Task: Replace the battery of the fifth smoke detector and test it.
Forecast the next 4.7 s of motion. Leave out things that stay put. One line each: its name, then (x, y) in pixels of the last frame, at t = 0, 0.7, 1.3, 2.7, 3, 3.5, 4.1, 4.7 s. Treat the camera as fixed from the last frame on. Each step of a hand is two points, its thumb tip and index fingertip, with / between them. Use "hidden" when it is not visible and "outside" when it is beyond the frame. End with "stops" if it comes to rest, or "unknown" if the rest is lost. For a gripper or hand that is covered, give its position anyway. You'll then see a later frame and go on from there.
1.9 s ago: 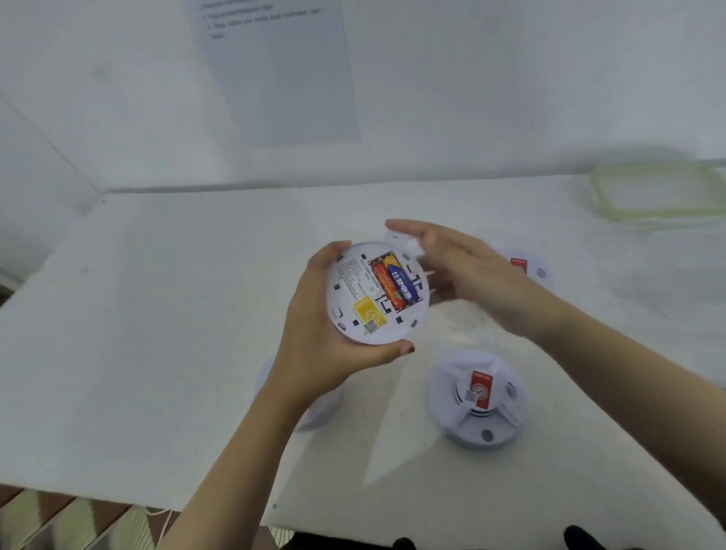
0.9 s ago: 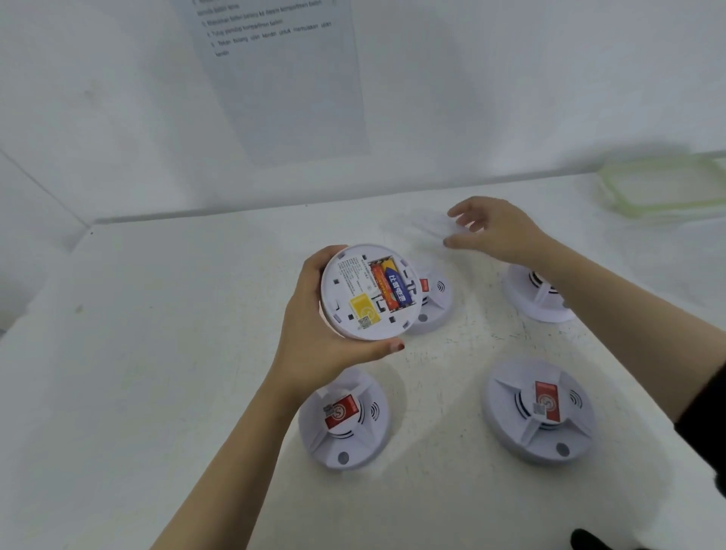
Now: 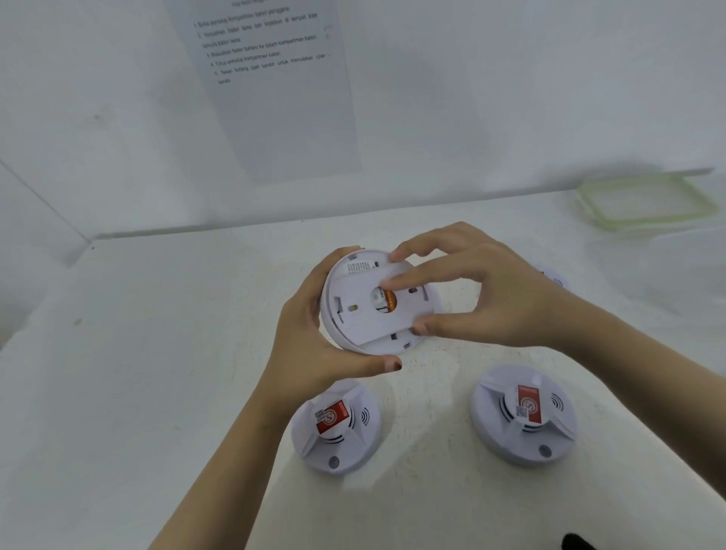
white round smoke detector: (377, 302) (399, 307) (404, 307) (407, 288) (396, 289) (389, 293) (382, 302) (382, 315)
white detector cover plate: (383, 301) (406, 304) (410, 302) hidden hidden hidden hidden hidden
left hand: (396, 356)/(362, 258) (418, 374)/(395, 257) (421, 368)/(392, 251) (438, 357)/(381, 236) (421, 342)/(367, 248) (417, 338)/(359, 246) (407, 345)/(354, 259) (406, 351)/(358, 271)
right hand: (407, 322)/(383, 282) (389, 332)/(361, 264) (406, 339)/(385, 255) (435, 284)/(404, 223) (443, 271)/(411, 221) (396, 340)/(399, 241) (392, 348)/(391, 253) (390, 356)/(389, 270)

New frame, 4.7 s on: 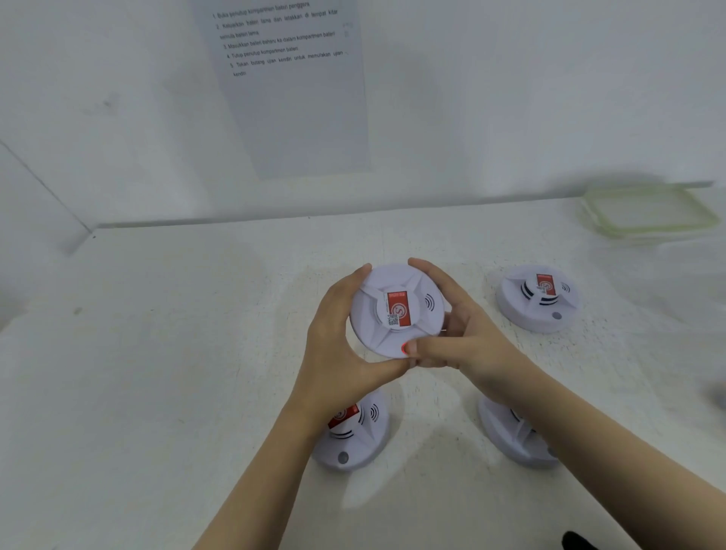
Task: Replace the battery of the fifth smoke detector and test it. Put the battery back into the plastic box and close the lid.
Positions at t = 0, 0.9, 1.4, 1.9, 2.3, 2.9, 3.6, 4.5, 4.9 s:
white round smoke detector: (397, 311) (395, 316) (395, 317) (394, 317) (395, 317) (395, 317) (393, 317) (304, 315) (305, 316)
left hand: (421, 347)/(375, 266) (416, 351)/(371, 276) (415, 355)/(373, 278) (414, 356)/(372, 279) (415, 354)/(374, 278) (414, 356)/(372, 279) (415, 354)/(372, 279) (317, 349)/(300, 292) (335, 334)/(287, 263)
right hand: (403, 353)/(405, 267) (410, 334)/(405, 272) (414, 335)/(406, 272) (413, 334)/(404, 274) (414, 335)/(405, 274) (416, 337)/(404, 274) (415, 335)/(403, 274) (315, 316)/(314, 276) (348, 304)/(338, 277)

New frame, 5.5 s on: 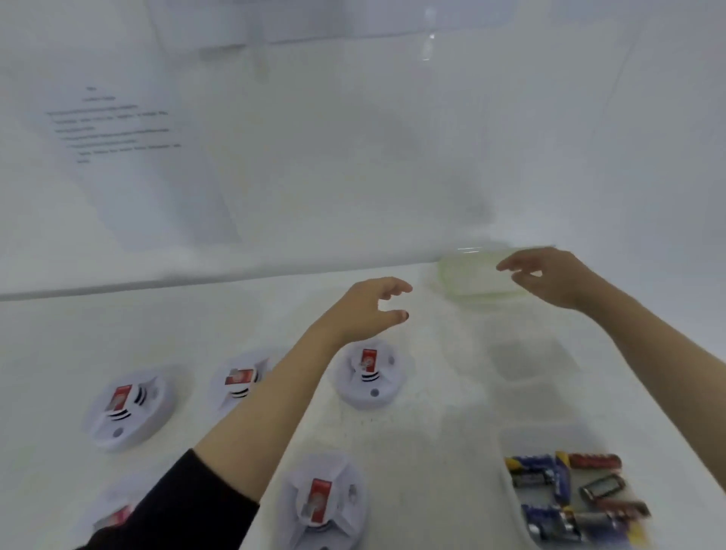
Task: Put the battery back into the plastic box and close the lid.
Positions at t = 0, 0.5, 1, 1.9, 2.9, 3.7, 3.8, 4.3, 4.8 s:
clear green-rimmed lid: (488, 273) (480, 277) (494, 256) (509, 339) (524, 344) (496, 337) (494, 337) (482, 329) (478, 328)
empty clear plastic box: (516, 352) (516, 352) (516, 352) (516, 352) (528, 362) (500, 350) (498, 351) (486, 343) (482, 342)
left hand: (406, 311)/(412, 286) (432, 295)/(442, 283) (458, 242)/(459, 238) (474, 333)/(469, 330) (550, 375)/(534, 319) (560, 395)/(525, 310) (557, 395)/(523, 313) (447, 342)/(503, 309) (515, 361)/(498, 321)
right hand: (516, 275)/(497, 272) (550, 293)/(538, 285) (589, 228)/(576, 230) (589, 295)/(572, 305) (589, 376)/(559, 321) (565, 389)/(534, 332) (559, 387)/(534, 335) (561, 358)/(530, 318) (540, 343)/(530, 317)

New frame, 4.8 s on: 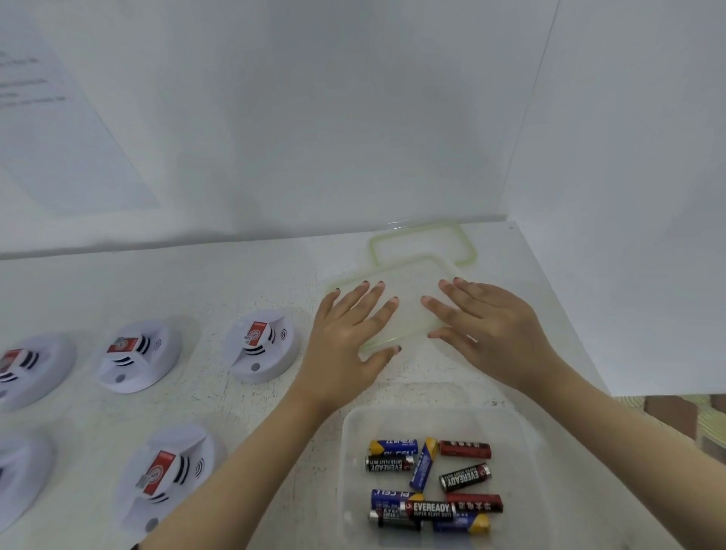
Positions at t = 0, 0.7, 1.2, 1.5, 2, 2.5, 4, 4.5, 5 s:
clear green-rimmed lid: (399, 304) (404, 302) (398, 304) (404, 304) (421, 310) stops
empty clear plastic box: (399, 319) (404, 318) (398, 319) (404, 320) (421, 325) (423, 322) (421, 331) stops
clear green-rimmed lid: (422, 245) (422, 245) (422, 245) (422, 245) (422, 245) (422, 245) (458, 332) (436, 464) (441, 472)
left hand: (399, 342)/(394, 297) (386, 322)/(407, 282) (417, 358)/(403, 297) (371, 284)/(360, 252) (363, 310)/(364, 297) (358, 288)/(357, 272) (317, 345)/(319, 377) (305, 487)/(338, 503) (331, 494)/(329, 468)
right hand: (431, 323)/(430, 294) (443, 351)/(429, 295) (435, 348)/(428, 314) (457, 336)/(433, 301) (483, 286)/(454, 267) (472, 279)/(457, 278) (568, 317)/(561, 329) (545, 502)/(537, 535) (567, 498)/outside

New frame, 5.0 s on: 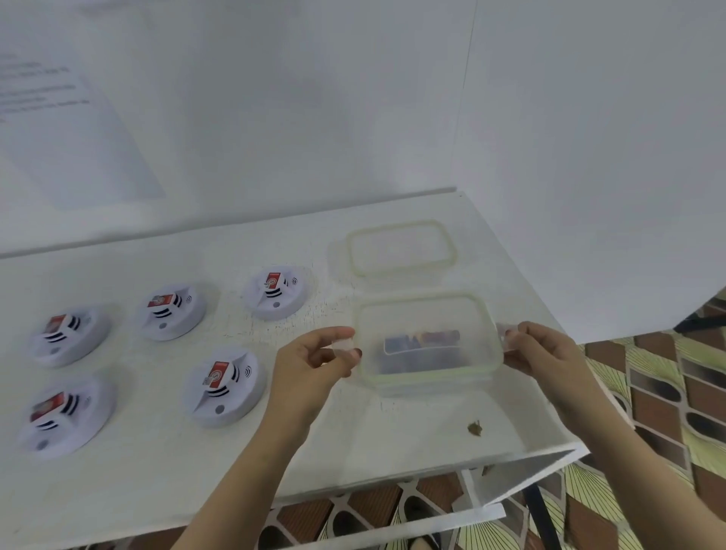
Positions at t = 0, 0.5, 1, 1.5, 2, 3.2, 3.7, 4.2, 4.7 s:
clear green-rimmed lid: (427, 338) (431, 341) (427, 345) (430, 347) (405, 364) (403, 375) (405, 371) (399, 360) (400, 354)
clear plastic box of batteries: (424, 355) (424, 355) (426, 358) (427, 358) (404, 368) (404, 380) (406, 377) (402, 364) (404, 362)
left hand: (355, 352)/(353, 333) (358, 354)/(357, 335) (423, 381)/(410, 325) (412, 380)/(411, 326) (417, 430)/(402, 351) (416, 438)/(399, 353) (382, 404)/(385, 336) (411, 439)/(403, 350) (400, 412)/(393, 351)
right hand: (506, 334)/(515, 357) (507, 334)/(498, 320) (443, 382)/(432, 325) (447, 386)/(434, 335) (423, 426)/(425, 368) (436, 407)/(427, 356) (459, 401)/(431, 359) (419, 419)/(426, 377) (427, 404)/(421, 376)

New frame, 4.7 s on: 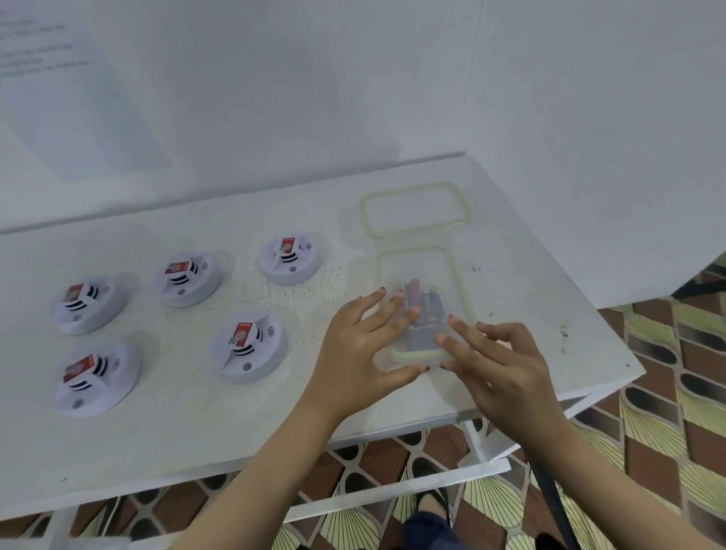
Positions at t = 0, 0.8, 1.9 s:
clear green-rimmed lid: (423, 306) (426, 294) (394, 159)
clear plastic box of batteries: (422, 319) (424, 306) (394, 175)
left hand: (424, 361)/(415, 305) (372, 277)/(384, 253) (367, 171)/(361, 160)
right hand: (450, 352)/(443, 327) (476, 304)/(465, 278) (426, 155)/(416, 142)

